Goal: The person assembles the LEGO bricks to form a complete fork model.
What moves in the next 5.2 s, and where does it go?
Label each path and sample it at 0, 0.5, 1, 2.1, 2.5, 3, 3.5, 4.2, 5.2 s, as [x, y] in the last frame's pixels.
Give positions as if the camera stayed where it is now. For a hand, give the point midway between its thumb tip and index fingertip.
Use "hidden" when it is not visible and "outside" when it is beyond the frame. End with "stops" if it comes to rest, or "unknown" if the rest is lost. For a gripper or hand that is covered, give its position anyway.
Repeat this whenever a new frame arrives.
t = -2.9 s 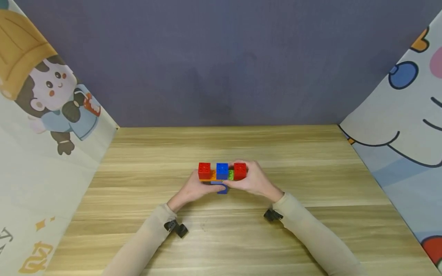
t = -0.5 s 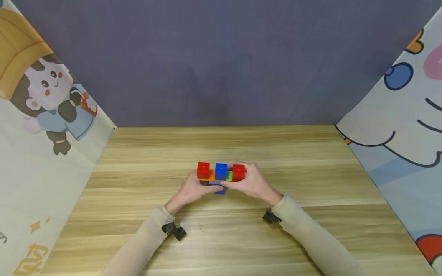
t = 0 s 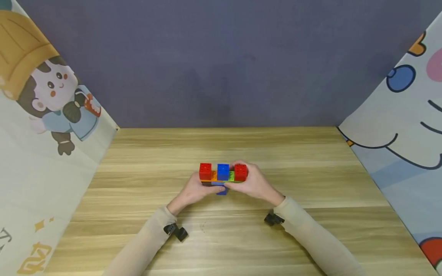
left hand: [224, 184] [225, 185] [225, 184] [225, 185] [221, 179] [220, 180] [214, 171] [219, 178] [204, 173]
right hand: [228, 179] [227, 178] [225, 180] [227, 181] [227, 181] [233, 176] [233, 176] [228, 186] [241, 177]

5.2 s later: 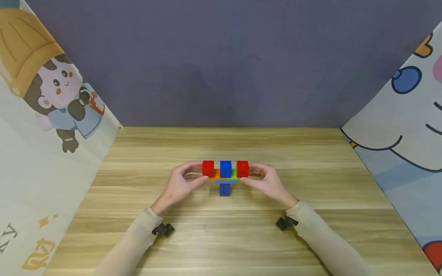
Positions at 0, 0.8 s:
LEGO fork head with red and blue prongs: [226, 172] [227, 160]
left hand: [207, 172] [211, 160]
right hand: [243, 177] [245, 161]

